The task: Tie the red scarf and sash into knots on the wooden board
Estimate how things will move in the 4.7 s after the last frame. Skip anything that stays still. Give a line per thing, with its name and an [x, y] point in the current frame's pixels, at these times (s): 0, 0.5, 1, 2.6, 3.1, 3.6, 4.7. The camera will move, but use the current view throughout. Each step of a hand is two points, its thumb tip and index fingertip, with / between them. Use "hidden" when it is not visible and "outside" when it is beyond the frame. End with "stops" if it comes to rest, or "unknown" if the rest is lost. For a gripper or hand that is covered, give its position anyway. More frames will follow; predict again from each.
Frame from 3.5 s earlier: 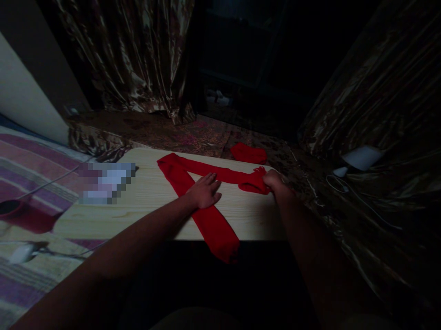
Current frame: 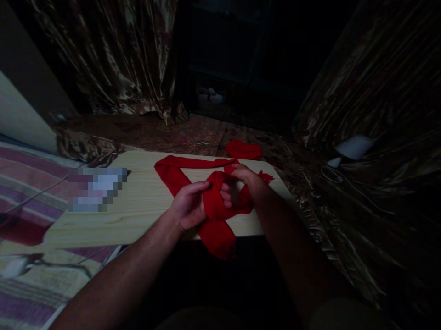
red fringed scarf: [203, 179] [180, 188] [181, 193] [187, 204] [184, 206] stops
left hand: [214, 185]/[228, 191] [86, 184]/[136, 163] [74, 186]/[118, 169] unknown

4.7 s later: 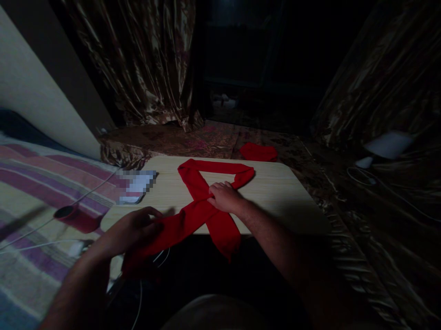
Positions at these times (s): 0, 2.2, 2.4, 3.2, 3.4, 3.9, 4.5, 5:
red fringed scarf: [203, 204] [207, 197] [202, 196] [210, 199] [212, 199] [214, 191] [212, 191] [222, 194]
left hand: [163, 226]/[161, 220] [204, 203]/[209, 196] [201, 194]/[206, 188] [204, 194]/[206, 193] [207, 201]/[209, 200] [222, 218]/[223, 203] [220, 224]/[226, 212] [193, 179]/[192, 180]
right hand: [208, 200]/[210, 195] [214, 211]/[213, 204] unknown

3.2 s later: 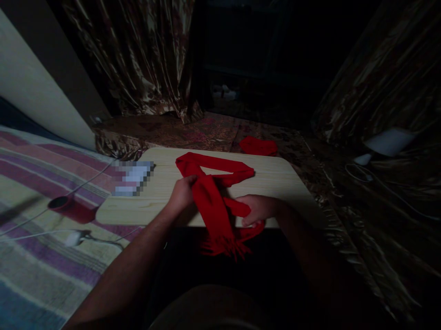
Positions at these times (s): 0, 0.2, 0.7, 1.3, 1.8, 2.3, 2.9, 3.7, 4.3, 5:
red fringed scarf: [208, 192] [211, 193] [213, 185] [210, 184] [220, 188] [217, 188] [217, 186] [221, 188] [224, 179] [226, 181]
left hand: [203, 187]/[204, 187] [205, 195]/[207, 194] [220, 211]/[221, 196] [218, 217]/[224, 205] [192, 172]/[190, 173] [176, 165]/[176, 160] [177, 142]/[179, 139] [212, 179]/[213, 171] [214, 166]/[215, 159] [217, 172]/[217, 163]
right hand: [245, 226]/[235, 216] [275, 204]/[269, 202] [209, 129]/[199, 109] [222, 170]/[220, 167] [243, 180]/[241, 175] [244, 182]/[239, 179] [244, 182]/[240, 180] [246, 182]/[240, 178] [238, 175]/[242, 171] [234, 198]/[232, 194]

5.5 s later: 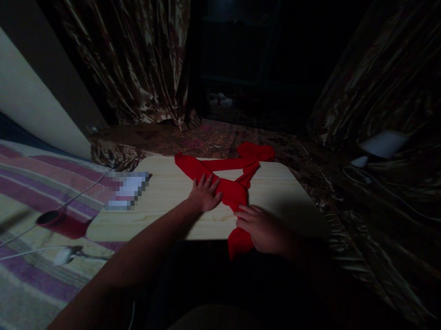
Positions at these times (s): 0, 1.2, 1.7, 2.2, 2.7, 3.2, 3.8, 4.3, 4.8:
red fringed scarf: [229, 192] [232, 193] [232, 193] [220, 186] [225, 189] [222, 188] [222, 188] [221, 191] [221, 193]
right hand: [248, 234]/[236, 228] [217, 240]/[212, 237] [231, 225]/[227, 226] [224, 206]/[220, 195] [247, 218]/[237, 214] [236, 213]/[235, 211] [231, 210]/[232, 205] [230, 226]/[236, 218] [236, 193]/[241, 197]

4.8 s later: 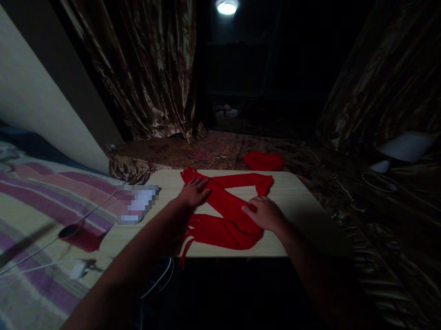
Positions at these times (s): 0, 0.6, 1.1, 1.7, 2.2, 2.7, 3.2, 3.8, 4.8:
right hand: [243, 207]/[249, 210] [271, 187]/[273, 185] unknown

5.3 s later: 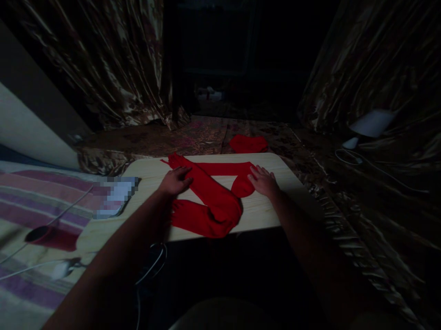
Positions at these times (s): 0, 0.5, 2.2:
left hand: [191, 178]/[189, 168] [191, 178]/[190, 168] [178, 171]/[170, 173]

